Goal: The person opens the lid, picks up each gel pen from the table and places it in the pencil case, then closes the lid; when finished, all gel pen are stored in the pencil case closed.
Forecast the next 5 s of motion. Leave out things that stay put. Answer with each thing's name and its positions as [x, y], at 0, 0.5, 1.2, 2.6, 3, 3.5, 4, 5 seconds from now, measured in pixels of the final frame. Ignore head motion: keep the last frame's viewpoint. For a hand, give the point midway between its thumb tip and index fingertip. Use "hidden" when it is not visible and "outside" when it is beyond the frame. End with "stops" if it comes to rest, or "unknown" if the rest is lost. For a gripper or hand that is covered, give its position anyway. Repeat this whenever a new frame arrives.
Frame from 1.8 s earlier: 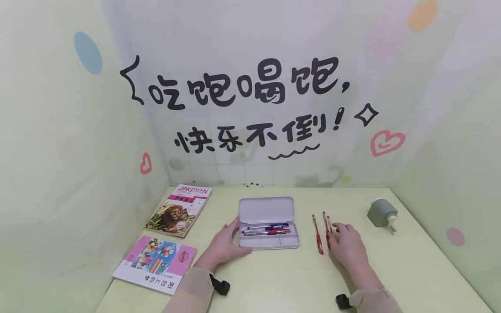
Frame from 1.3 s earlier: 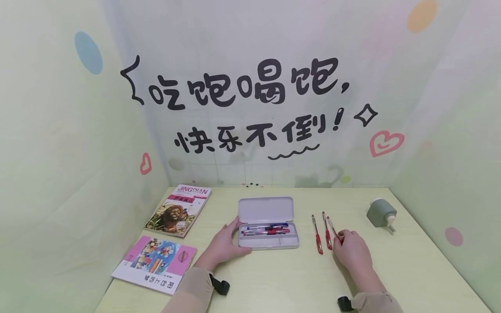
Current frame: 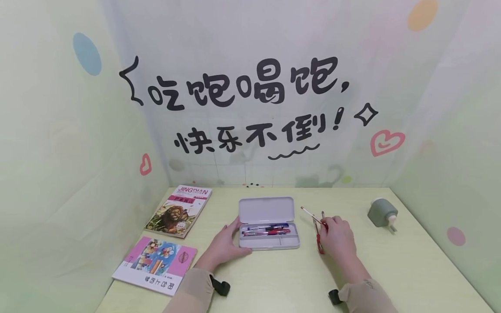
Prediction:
red gel pen: [315, 218] [288, 219] [265, 224] stops
red gel pen: [324, 217] [324, 217] [324, 217] [324, 217] [324, 217] [324, 217] [332, 228] [314, 215]
right hand: [324, 226] [298, 224] [271, 227] [286, 221] [309, 220] [330, 227] [332, 234] [321, 223]

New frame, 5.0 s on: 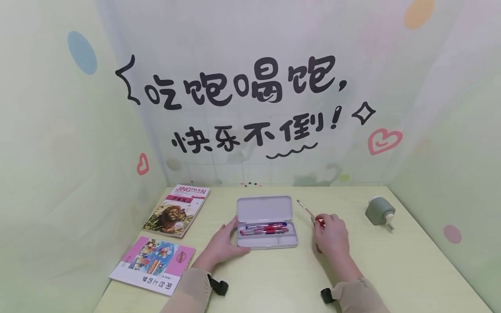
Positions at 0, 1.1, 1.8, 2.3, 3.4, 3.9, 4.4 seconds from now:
red gel pen: [311, 215] [260, 221] [255, 225] [255, 226] [263, 227] hidden hidden
right hand: [319, 222] [270, 223] [264, 228] [263, 227] [310, 223] [316, 227] [318, 234]

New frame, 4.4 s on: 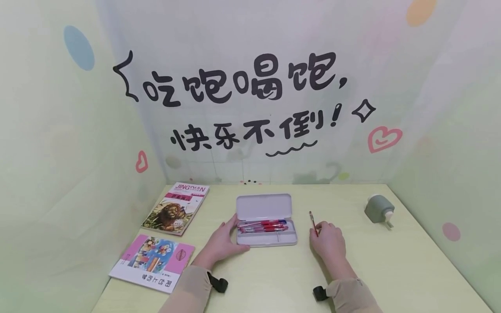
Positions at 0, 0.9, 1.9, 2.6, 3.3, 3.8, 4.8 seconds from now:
red gel pen: [315, 229] [313, 223] [267, 219] [256, 224] [255, 225] [259, 224] hidden
right hand: [317, 232] [317, 228] [275, 224] [263, 229] [263, 227] [275, 201] [283, 194]

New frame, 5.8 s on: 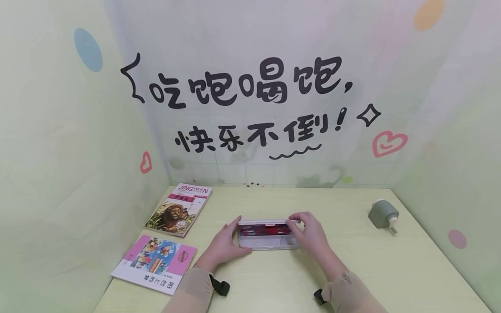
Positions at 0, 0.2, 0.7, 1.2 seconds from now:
right hand: [289, 222] [290, 231] [290, 243] [291, 247]

